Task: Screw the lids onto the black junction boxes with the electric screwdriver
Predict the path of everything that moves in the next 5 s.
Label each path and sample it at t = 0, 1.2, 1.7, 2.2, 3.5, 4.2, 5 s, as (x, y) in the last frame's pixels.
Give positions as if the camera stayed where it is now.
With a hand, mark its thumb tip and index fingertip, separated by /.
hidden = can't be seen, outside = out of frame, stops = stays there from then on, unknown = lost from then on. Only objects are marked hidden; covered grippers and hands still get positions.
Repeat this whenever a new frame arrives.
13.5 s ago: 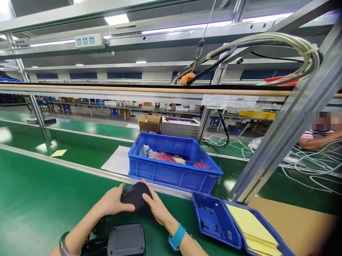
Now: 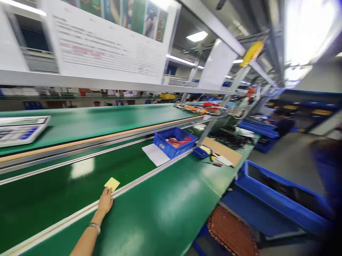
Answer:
yellow paper note: (112, 184) (175, 178) (186, 180) (200, 184) (208, 186) (211, 186) (211, 186)
yellow paper note: hidden (203, 179) (187, 162) (184, 146) (211, 176) (208, 177) (210, 179)
white printed form: (156, 154) (156, 154) (159, 158) (151, 167) (196, 205) (205, 205) (204, 204)
left hand: (108, 199)/(109, 191) (179, 179)/(178, 179) (163, 168)/(156, 167) (154, 176)/(149, 174) (199, 191)/(196, 181) (185, 196)/(173, 189) (179, 199)/(167, 192)

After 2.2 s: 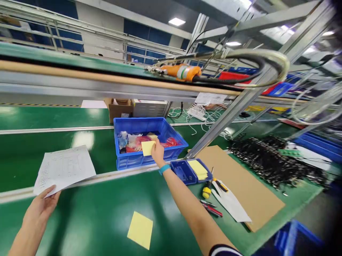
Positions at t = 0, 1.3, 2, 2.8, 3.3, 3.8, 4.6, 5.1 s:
yellow paper note: (140, 230) (146, 247) (148, 255) (148, 255) (148, 255) (159, 251) (185, 246) (192, 234)
yellow paper note: (148, 148) (170, 224) (169, 220) (171, 226) (161, 156) (164, 153) hidden hidden
white printed form: (65, 169) outside outside outside (142, 242) stops
left hand: (55, 187)/(53, 181) (125, 247)/(137, 221) (78, 252)/(70, 225) (77, 247)/(70, 221) outside/(69, 227) (103, 248)/(107, 227) outside outside
right hand: (153, 144)/(152, 142) (170, 210)/(166, 205) (170, 202)/(165, 199) (154, 227)/(150, 212) (167, 154)/(163, 149) outside (204, 184)/(202, 184) (202, 203)/(200, 204)

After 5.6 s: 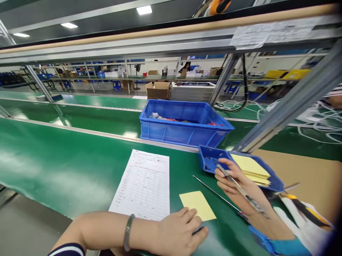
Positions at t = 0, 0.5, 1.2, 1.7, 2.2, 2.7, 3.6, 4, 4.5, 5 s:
ballpoint pen: (240, 190) (211, 182) (205, 193) (205, 194) (206, 193) (207, 193) stops
left hand: outside/(208, 227) (200, 249)/(208, 230) outside/(208, 233) outside/(209, 234) outside/(209, 233) outside/(208, 233) outside/(207, 231) outside/(207, 231) outside/(208, 232) outside/(208, 232)
right hand: (222, 169)/(218, 161) (196, 174)/(194, 183) (188, 196)/(194, 199) (189, 196)/(194, 200) (190, 197)/(196, 199) (191, 195)/(196, 199) (192, 195)/(198, 198) stops

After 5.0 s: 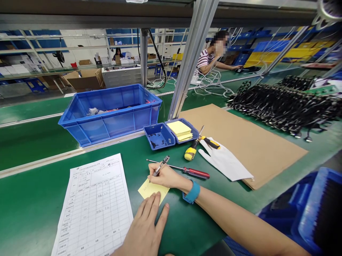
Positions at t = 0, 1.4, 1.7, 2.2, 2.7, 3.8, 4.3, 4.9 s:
yellow paper note: (153, 191) (153, 191) (153, 191) (153, 191) (153, 191) (153, 191) (153, 191) (146, 180)
ballpoint pen: (160, 168) (161, 165) (160, 165) (161, 166) (160, 165) (161, 163) (163, 160) (166, 157)
right hand: (150, 178)/(155, 178) (149, 175)/(155, 175) (148, 175)/(154, 175) (148, 175)/(155, 175) (149, 175)/(155, 175) (151, 173)/(157, 173) (148, 164)/(153, 166) (150, 161)/(153, 163)

